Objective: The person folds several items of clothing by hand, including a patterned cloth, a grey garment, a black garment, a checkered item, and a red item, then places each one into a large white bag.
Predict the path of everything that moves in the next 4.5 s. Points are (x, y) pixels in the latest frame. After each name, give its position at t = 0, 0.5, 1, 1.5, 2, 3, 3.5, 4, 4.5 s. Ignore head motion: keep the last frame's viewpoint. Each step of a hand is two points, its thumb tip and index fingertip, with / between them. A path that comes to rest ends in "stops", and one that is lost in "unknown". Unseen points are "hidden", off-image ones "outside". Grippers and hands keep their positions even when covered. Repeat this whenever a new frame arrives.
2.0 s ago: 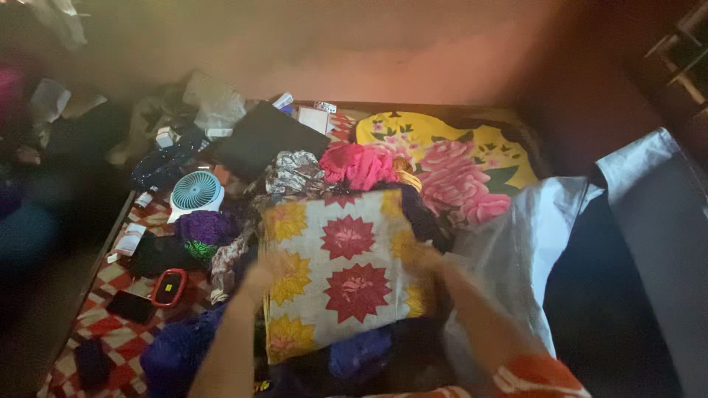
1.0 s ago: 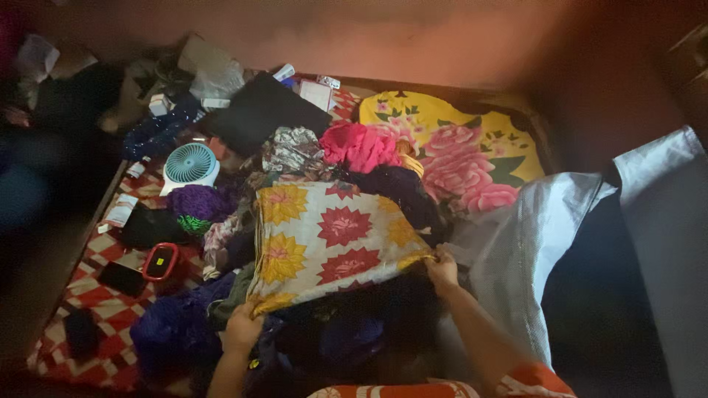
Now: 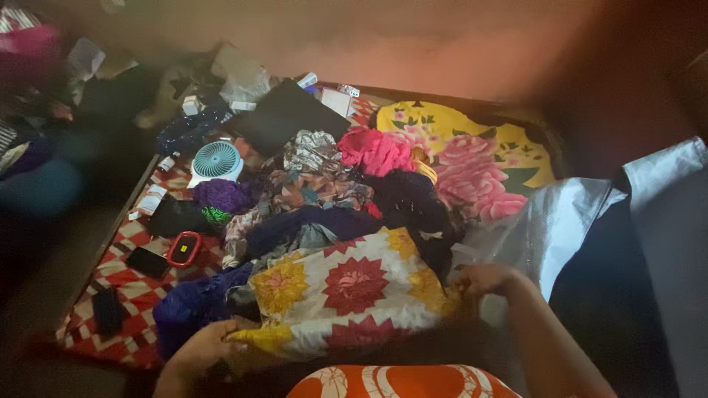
white cloth with red and yellow flower pattern: (348, 296) (343, 269) (340, 264) (337, 261) (337, 249) (364, 127) (362, 277) (368, 268) (359, 248)
left hand: (238, 341)/(243, 329) (276, 279)/(256, 264) (305, 333)/(295, 298) (338, 302)/(332, 278) (350, 231)/(345, 236) (294, 115)/(303, 118) (333, 346)/(336, 345) (331, 293)/(329, 292) (349, 306)/(343, 273)
right hand: (466, 299)/(454, 296) (409, 228)/(420, 211) (430, 245)/(434, 245) (419, 229)/(422, 228) (387, 248)/(402, 210) (439, 89)/(443, 79) (411, 320)/(401, 318) (413, 283)/(401, 274) (397, 280)/(388, 249)

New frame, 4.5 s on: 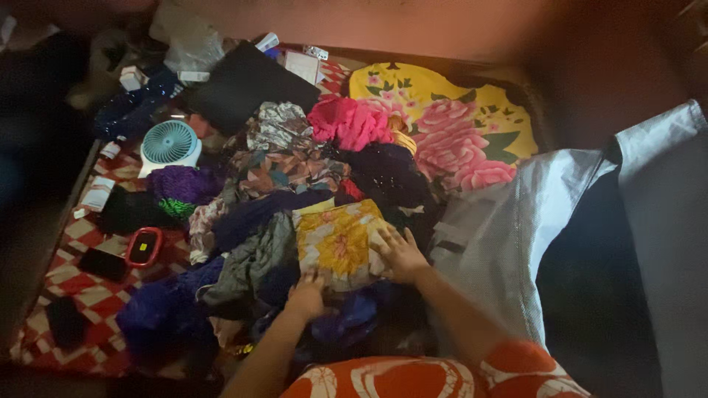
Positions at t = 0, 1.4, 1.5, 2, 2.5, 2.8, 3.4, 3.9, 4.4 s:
white cloth with red and yellow flower pattern: (341, 245) (349, 273) (347, 271) (332, 254) (361, 265) (356, 257) (322, 234) (379, 226) (369, 286)
left hand: (334, 310)/(325, 273) (284, 246)/(284, 217) (296, 248)/(299, 220) (307, 271)/(319, 252) (318, 288)/(347, 262) (322, 251)/(334, 231) (291, 266)/(321, 227) (279, 255)/(268, 236) (407, 285)/(387, 232)
right hand: (384, 276)/(373, 244) (374, 221)/(343, 223) (375, 220)/(340, 220) (358, 207)/(352, 204) (330, 299)/(338, 228) (331, 315)/(333, 235) (358, 290)/(368, 224) (404, 227)/(383, 194) (428, 319)/(390, 250)

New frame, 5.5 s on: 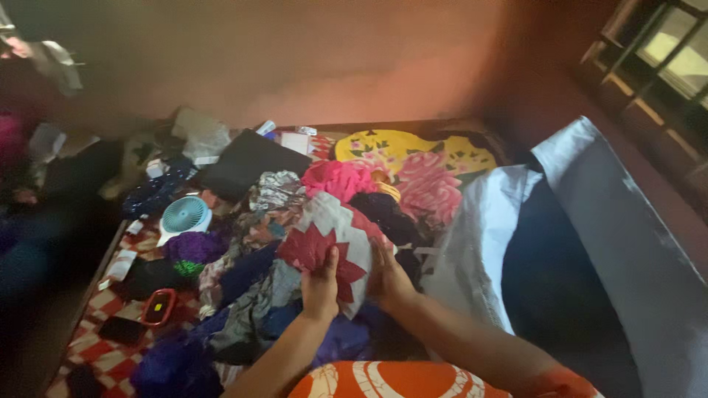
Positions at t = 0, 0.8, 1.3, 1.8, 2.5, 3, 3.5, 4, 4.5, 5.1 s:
white cloth with red and yellow flower pattern: (332, 249) (455, 244) (521, 280) hidden hidden hidden hidden hidden hidden hidden
grey plaid garment: (254, 307) (254, 307) (254, 307) (254, 307) (254, 307) (254, 307) (254, 307) (184, 226) (205, 228) (196, 246)
left hand: (327, 250)/(319, 238) (449, 256)/(441, 230) (521, 273)/(514, 262) (545, 286)/(531, 280) (259, 258)/(276, 250) (170, 296)/(188, 287) (241, 297)/(244, 295) (247, 282)/(246, 282) (236, 210)/(239, 206) (234, 273)/(233, 269)
right hand: (385, 239)/(361, 234) (507, 250)/(470, 236) (564, 311)/(543, 316) (580, 314)/(568, 308) (437, 230)/(427, 232) (350, 231)/(345, 232) (315, 242)/(310, 244) (321, 259)/(317, 264) (307, 269)/(310, 266) (321, 296)/(313, 284)

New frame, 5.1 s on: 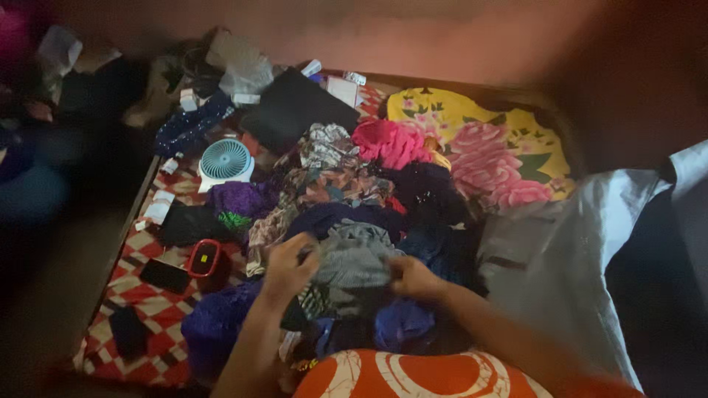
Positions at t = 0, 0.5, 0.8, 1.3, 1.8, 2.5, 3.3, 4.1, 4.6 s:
grey plaid garment: (354, 260) (381, 270) (385, 261) (383, 219) (400, 234) (383, 240) (397, 233) (386, 220) (382, 240)
left hand: (319, 254)/(315, 248) (356, 296)/(348, 278) (338, 268)/(327, 240) (324, 153)/(300, 147) (348, 226)/(325, 194) (305, 244)/(290, 218) (311, 241)/(306, 226) (284, 248)/(290, 239) (298, 306)/(290, 297)
right hand: (393, 282)/(383, 266) (436, 309)/(421, 291) (457, 265)/(437, 239) (481, 200)/(478, 188) (528, 185)/(527, 169) (511, 207)/(504, 186) (532, 169)/(515, 159) (511, 199)/(506, 196) (510, 246)/(498, 236)

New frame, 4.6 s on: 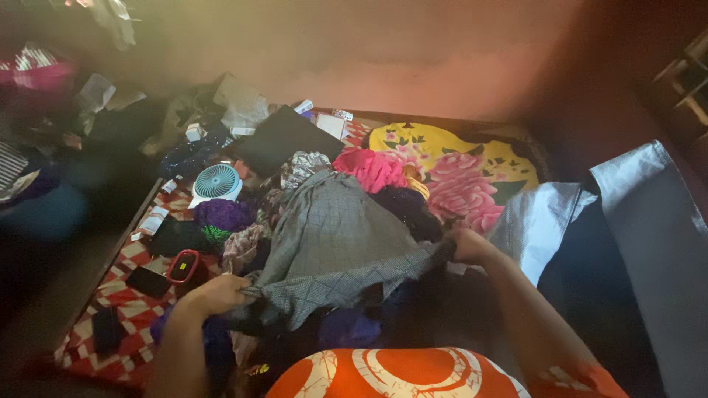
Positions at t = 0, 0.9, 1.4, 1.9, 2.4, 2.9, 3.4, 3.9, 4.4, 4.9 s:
grey plaid garment: (337, 249) (342, 207) (342, 229) (310, 236) (344, 254) (364, 260) (352, 270) (348, 278) (348, 271) (333, 219)
left hand: (249, 302)/(244, 294) (216, 219)/(207, 205) (283, 220)/(285, 203) (205, 218)/(202, 202) (327, 237)/(332, 214) (370, 280)/(382, 258) (336, 254)/(343, 234) (265, 217)/(264, 204) (258, 274)/(253, 261) (219, 203)/(206, 178)
right hand: (455, 256)/(446, 247) (449, 208)/(448, 198) (424, 199)/(421, 190) (424, 208)/(422, 200) (346, 238)/(344, 232) (351, 266)/(340, 228) (373, 215)/(360, 199) (434, 225)/(427, 215) (459, 245)/(449, 233) (463, 181)/(476, 157)

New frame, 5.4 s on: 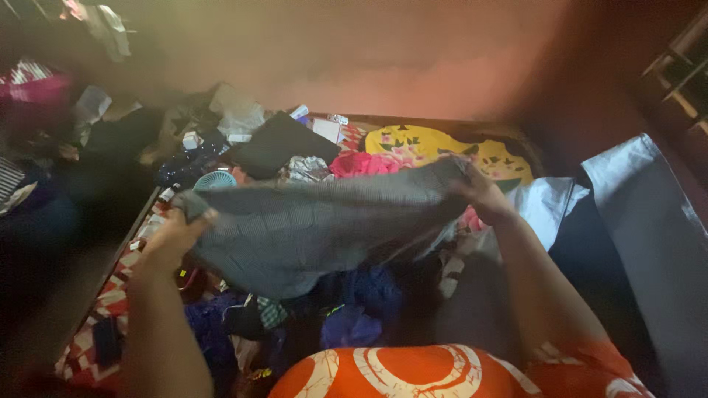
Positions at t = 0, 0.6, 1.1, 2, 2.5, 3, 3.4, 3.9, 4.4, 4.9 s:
grey plaid garment: (321, 227) (307, 224) (322, 233) (314, 228) (342, 236) (343, 223) (341, 221) (340, 248) (352, 262) (349, 263)
left hand: (208, 218)/(173, 209) (143, 204)/(120, 173) (155, 198)/(146, 182) (132, 206)/(133, 201) (175, 255)/(181, 226) (164, 206)/(158, 194) (165, 211)/(154, 206) (212, 194)/(219, 204) (335, 212)/(341, 206) (351, 242)/(348, 215)
right hand: (457, 186)/(459, 166) (494, 141)/(499, 129) (495, 160)/(495, 137) (497, 144)/(493, 130) (529, 129)/(526, 124) (522, 123)/(532, 125) (544, 126)/(554, 123) (467, 162)/(467, 171) (356, 217)/(356, 213) (360, 232)/(357, 221)

